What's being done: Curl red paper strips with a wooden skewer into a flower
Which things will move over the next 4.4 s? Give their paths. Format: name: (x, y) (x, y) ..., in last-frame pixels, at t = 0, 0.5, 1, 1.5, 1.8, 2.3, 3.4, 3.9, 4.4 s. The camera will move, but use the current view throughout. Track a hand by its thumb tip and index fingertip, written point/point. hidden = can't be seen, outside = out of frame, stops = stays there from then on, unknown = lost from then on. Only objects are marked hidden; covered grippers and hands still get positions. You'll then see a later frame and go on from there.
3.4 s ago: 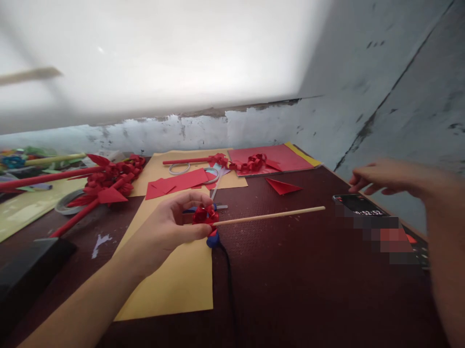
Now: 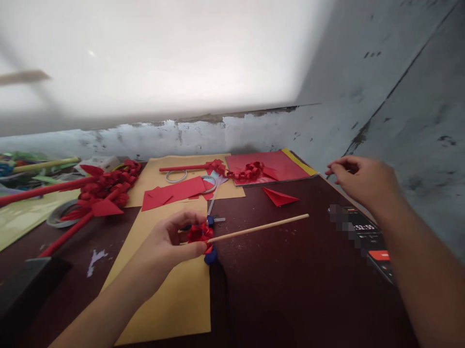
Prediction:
red curled paper flower: (201, 234) (179, 233) (175, 231) (186, 249) (187, 255) stops
wooden skewer: (258, 228) (245, 220) (235, 222) (251, 250) (249, 255) (253, 256) stops
left hand: (212, 244)/(204, 223) (189, 242)/(184, 216) (187, 243)/(182, 217) (198, 267)/(194, 239) (199, 272)/(195, 245) (198, 255)/(192, 253) (202, 268)/(192, 255) (202, 269)/(193, 252) (203, 270)/(194, 251)
right hand: (325, 166)/(325, 170) (256, 253)/(241, 228) (228, 216)/(223, 228) (218, 238)/(222, 274) (215, 239)/(220, 285) (217, 237)/(221, 282) (217, 248)/(222, 285) (219, 249)/(218, 280) (219, 251)/(217, 279)

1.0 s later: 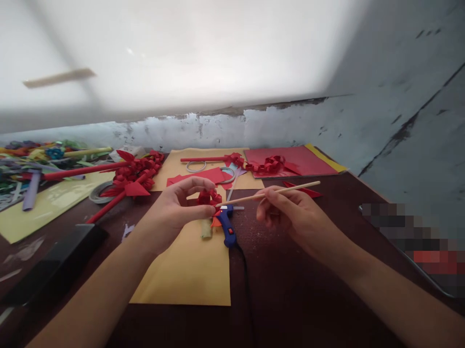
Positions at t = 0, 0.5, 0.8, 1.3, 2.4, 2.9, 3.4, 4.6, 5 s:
red curled paper flower: (209, 200) (219, 217) (221, 221) (227, 222) stops
wooden skewer: (269, 194) (287, 220) (285, 224) (289, 225) (293, 225) (293, 226) (293, 226) (294, 227) (297, 231)
left hand: (220, 211)/(214, 189) (232, 232)/(226, 209) (234, 235)/(228, 214) (232, 221)/(225, 220) (237, 231)/(226, 221) (238, 231)/(227, 219) (238, 234)/(228, 218) (238, 230)/(229, 219) (238, 226)/(227, 222)
right hand: (262, 188)/(254, 201) (251, 208)/(254, 243) (249, 209)/(253, 251) (251, 206)/(253, 249) (253, 215)/(255, 250) (253, 216)/(251, 246) (253, 218)/(251, 245) (254, 221)/(255, 248) (255, 217)/(254, 253)

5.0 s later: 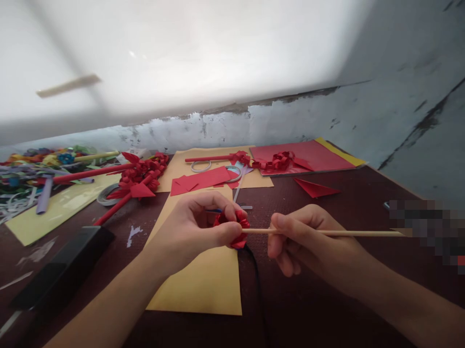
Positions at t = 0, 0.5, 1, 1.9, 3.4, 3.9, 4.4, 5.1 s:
red curled paper flower: (235, 222) (231, 212) (246, 222) (249, 221) (256, 233) (253, 226) (246, 221) (252, 233)
wooden skewer: (322, 233) (354, 229) (305, 261) (307, 259) (311, 259) (313, 259) (350, 211) (337, 212)
left hand: (248, 227)/(235, 223) (233, 204)/(228, 204) (250, 218)/(242, 218) (256, 225)/(255, 232) (256, 235)/(258, 245) (251, 230)/(257, 238) (246, 229)/(252, 233) (249, 237)/(257, 247)
right hand: (268, 216)/(269, 259) (316, 192)/(279, 180) (254, 238)/(261, 238) (256, 235)/(261, 232) (263, 247)/(265, 234) (264, 248)/(265, 237) (305, 180)/(294, 225) (297, 187)/(284, 232)

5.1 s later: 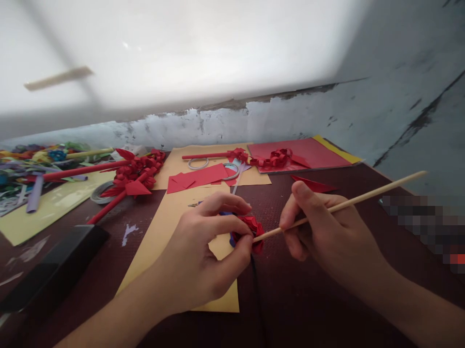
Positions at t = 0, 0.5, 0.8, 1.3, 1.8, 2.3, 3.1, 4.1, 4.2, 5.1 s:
red curled paper flower: (251, 230) (252, 234) (249, 232) (249, 232) (245, 216) (250, 218) (244, 214) (246, 219) stops
wooden skewer: (339, 207) (340, 207) (337, 206) (335, 208) (287, 158) (295, 167) (306, 188) (317, 187) (316, 187) (309, 191)
left hand: (247, 234)/(256, 244) (248, 239)/(253, 248) (248, 238)/(255, 243) (247, 239)/(255, 249) (242, 216)/(248, 227) (249, 224)/(253, 233) (242, 220)/(248, 226) (246, 221)/(252, 236) stops
right hand: (297, 181)/(283, 228) (289, 187)/(280, 228) (290, 188)/(283, 227) (280, 193)/(279, 229) (249, 237)/(259, 222) (253, 231)/(261, 232) (269, 197)/(265, 220) (268, 205)/(265, 223) stops

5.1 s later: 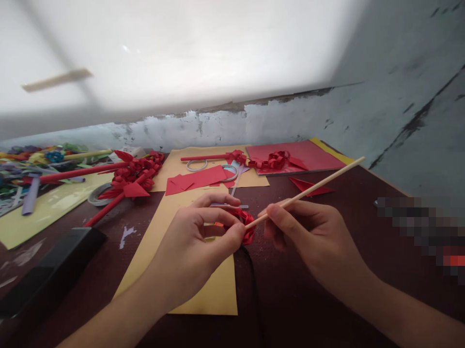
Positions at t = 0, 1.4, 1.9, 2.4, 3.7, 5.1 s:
wooden skewer: (304, 193) (294, 192) (290, 186) (290, 188) (298, 190) (296, 192)
right hand: (265, 206)/(262, 227) (259, 206)/(259, 233) (260, 209)/(258, 236) (259, 209)/(256, 233) (260, 206)/(260, 234) (261, 206)/(266, 238)

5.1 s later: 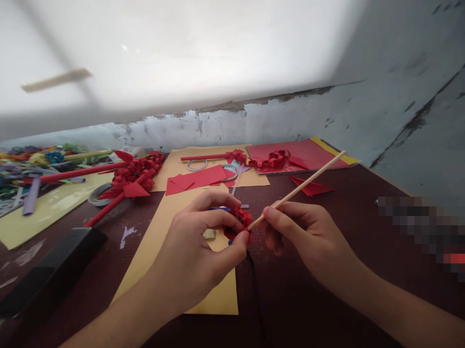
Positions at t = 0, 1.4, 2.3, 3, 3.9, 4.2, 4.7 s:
wooden skewer: (296, 190) (299, 192) (295, 193) (300, 194) (344, 189) (331, 167) (282, 191)
left hand: (243, 229)/(248, 237) (244, 227)/(251, 238) (244, 227)/(252, 239) (245, 230)/(251, 238) (243, 229)/(251, 236) (242, 224)/(251, 229) (245, 227)/(253, 227)
right hand: (261, 205)/(266, 237) (263, 207)/(265, 236) (261, 206)/(263, 236) (262, 207)/(264, 237) (299, 195)/(292, 215) (286, 211)/(283, 225) (252, 226)/(257, 225)

